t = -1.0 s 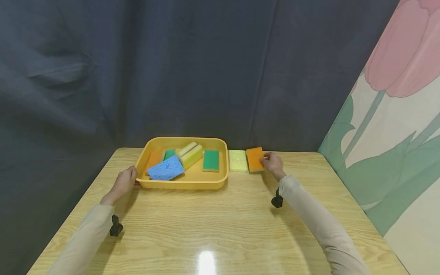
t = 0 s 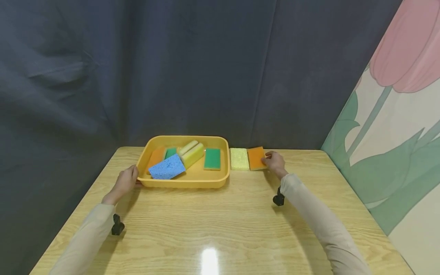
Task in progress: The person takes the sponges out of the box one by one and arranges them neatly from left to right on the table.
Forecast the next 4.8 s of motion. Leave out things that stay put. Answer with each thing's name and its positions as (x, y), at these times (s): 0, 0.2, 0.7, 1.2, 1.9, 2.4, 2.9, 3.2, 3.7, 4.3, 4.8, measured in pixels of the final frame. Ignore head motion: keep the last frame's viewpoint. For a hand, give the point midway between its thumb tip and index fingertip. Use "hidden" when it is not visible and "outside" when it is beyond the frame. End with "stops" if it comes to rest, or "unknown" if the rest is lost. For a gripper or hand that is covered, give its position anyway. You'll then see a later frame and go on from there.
right hand: (269, 157) (268, 158) (268, 159) (269, 159) (270, 159) (272, 157) (271, 153) (268, 152) (261, 152) (251, 151) (244, 151)

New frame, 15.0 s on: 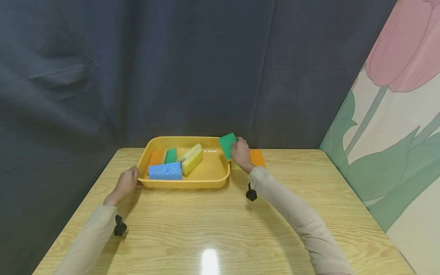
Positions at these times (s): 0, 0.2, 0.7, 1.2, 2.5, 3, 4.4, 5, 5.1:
green sponge: (229, 146) (232, 146) (235, 146) (242, 147) (259, 151) (265, 152) (272, 158) stops
right hand: (240, 139) (243, 140) (247, 141) (254, 142) (272, 145) (278, 147) (285, 154) stops

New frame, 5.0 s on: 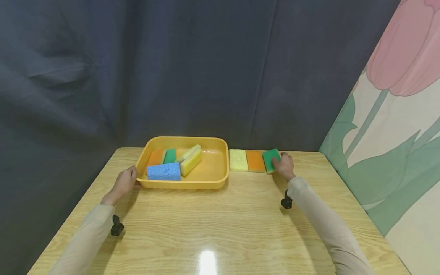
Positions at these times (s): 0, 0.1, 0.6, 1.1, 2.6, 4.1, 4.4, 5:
right hand: (284, 156) (284, 157) (281, 158) (280, 159) (278, 154) (255, 153) (251, 153) (242, 150)

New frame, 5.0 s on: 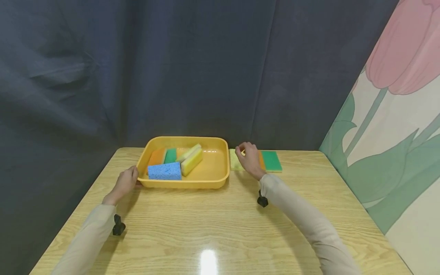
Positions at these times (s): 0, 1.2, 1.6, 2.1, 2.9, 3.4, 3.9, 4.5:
right hand: (242, 149) (217, 152) (209, 155) (200, 160) stops

